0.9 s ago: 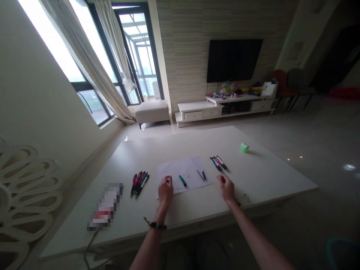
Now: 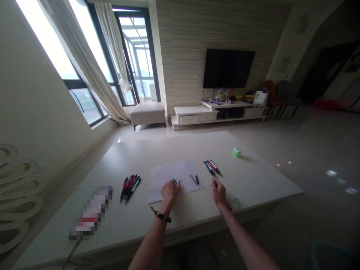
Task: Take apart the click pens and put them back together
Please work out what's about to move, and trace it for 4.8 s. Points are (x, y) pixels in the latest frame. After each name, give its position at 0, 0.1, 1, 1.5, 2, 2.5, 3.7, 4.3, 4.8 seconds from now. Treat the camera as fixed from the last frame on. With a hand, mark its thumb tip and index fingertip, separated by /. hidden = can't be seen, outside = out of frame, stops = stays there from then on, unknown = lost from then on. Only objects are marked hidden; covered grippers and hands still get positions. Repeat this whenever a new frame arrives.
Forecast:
green click pen barrel: (175, 182) (175, 181) (165, 199) (167, 199) stops
thin ink refill: (193, 179) (193, 179) (193, 179) (193, 179) (193, 179) (193, 179) (193, 181) (171, 190) (171, 189)
left hand: (179, 180)/(177, 184) (179, 179)/(177, 183) (169, 198)/(168, 195) (170, 200)/(170, 196) stops
right hand: (214, 179)/(212, 186) (214, 179)/(211, 186) (190, 177)/(189, 177) (177, 173)/(177, 174) (172, 191)/(171, 191) (172, 193)/(168, 197) (191, 182)/(193, 182) (172, 188)/(172, 191) (186, 180)/(189, 181)

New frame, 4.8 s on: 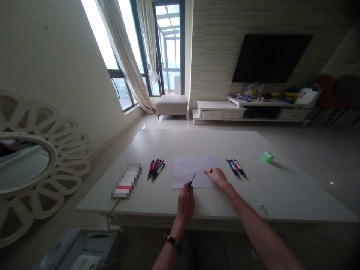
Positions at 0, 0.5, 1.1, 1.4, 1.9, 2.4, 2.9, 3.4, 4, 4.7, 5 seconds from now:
black pen grip with silver tip: (220, 175) (220, 175) (220, 175) (220, 175) (220, 175) (220, 175) (220, 175) (220, 175) (219, 177) (198, 172) (191, 182)
thin ink refill: (193, 178) (185, 178) (191, 178) (192, 178) (193, 178) (193, 178) (192, 180) (189, 182) (191, 180) (192, 179) hidden
small pen spring: hidden (206, 172) (194, 170) (193, 169) (195, 171) (196, 171) (194, 174) (190, 178) hidden hidden hidden
right hand: (207, 173)/(210, 174) (206, 172)/(206, 173) (196, 172)/(195, 171) (194, 169)/(194, 169) (195, 170)/(195, 169) (196, 169)/(196, 167) (194, 174)/(193, 170) (190, 178)/(190, 177) (218, 172)/(222, 176) (201, 170)/(200, 171) (193, 179)/(192, 181)

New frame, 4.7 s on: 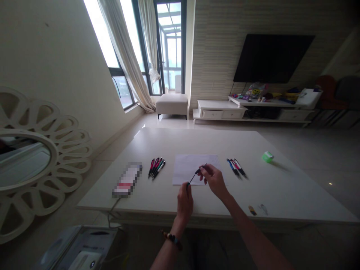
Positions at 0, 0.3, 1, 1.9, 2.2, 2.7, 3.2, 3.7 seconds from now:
black pen grip with silver tip: (199, 170) (191, 180) (196, 184) (196, 182) (195, 183) (194, 183) (195, 183) (200, 183)
right hand: (202, 168)/(200, 170) (193, 178)/(193, 180) (196, 180)/(200, 188) (195, 181)/(195, 181) (194, 180)/(194, 180) (194, 180)/(194, 178) (194, 181)/(194, 178) (194, 177)/(197, 180)

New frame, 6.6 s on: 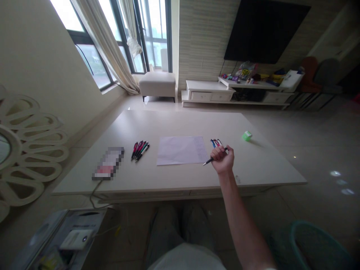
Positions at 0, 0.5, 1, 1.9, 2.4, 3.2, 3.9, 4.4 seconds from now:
green click pen barrel: (222, 153) (218, 150) (216, 146) (215, 154) (214, 155) (210, 149) (220, 145) (220, 145)
black pen grip with silver tip: (208, 161) (207, 158) (207, 154) (205, 154) (204, 159) (209, 162) (224, 152) (224, 152)
right hand: (227, 145)/(225, 153) (223, 143)/(222, 149) (221, 140)/(220, 145) (203, 150)/(200, 153) (203, 156)/(201, 160) (205, 153)/(207, 146) (227, 149)/(227, 146) (232, 160)/(231, 158)

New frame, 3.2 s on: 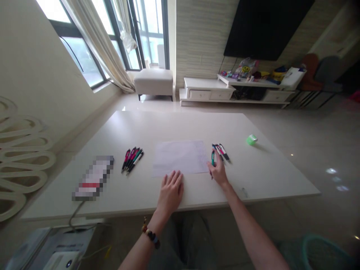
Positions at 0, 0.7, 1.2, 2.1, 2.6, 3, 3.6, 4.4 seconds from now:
green click pen barrel: (213, 158) (224, 153) stops
black pen grip with silver tip: (212, 173) (229, 162) stops
pink and white click pen barrel: (137, 158) (137, 158) (134, 161) (145, 160) (176, 171) (177, 178) stops
black pen grip with silver tip: hidden hidden hidden (145, 153) (169, 166) (185, 181) stops
left hand: (182, 185)/(184, 175) (181, 187)/(184, 178) (129, 168)/(127, 167) (143, 169)/(145, 173) (180, 183)/(183, 185) (176, 183)/(178, 181) (176, 184)/(179, 184) (175, 185)/(178, 187)
right hand: (208, 162)/(209, 154) (232, 156)/(231, 152) (238, 169)/(236, 166) (238, 171)/(236, 169) (179, 181)/(175, 181) (181, 181)/(183, 184) (188, 174)/(190, 185) (186, 173)/(186, 186)

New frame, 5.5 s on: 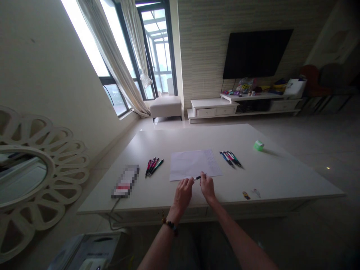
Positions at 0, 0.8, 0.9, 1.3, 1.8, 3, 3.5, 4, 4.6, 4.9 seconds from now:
black pen grip with silver tip: (199, 178) (199, 180) (198, 180) (199, 180) (199, 181) (198, 180) (199, 177) (203, 174) (211, 178) (209, 177)
right hand: (201, 171)/(200, 183) (199, 177)/(200, 181) (199, 179)/(199, 179) (199, 179)/(200, 180) (200, 178)/(200, 181) (199, 179)/(200, 181) (201, 177)/(201, 175) (206, 171)/(204, 173) (211, 182)/(213, 180) (209, 180)/(212, 179)

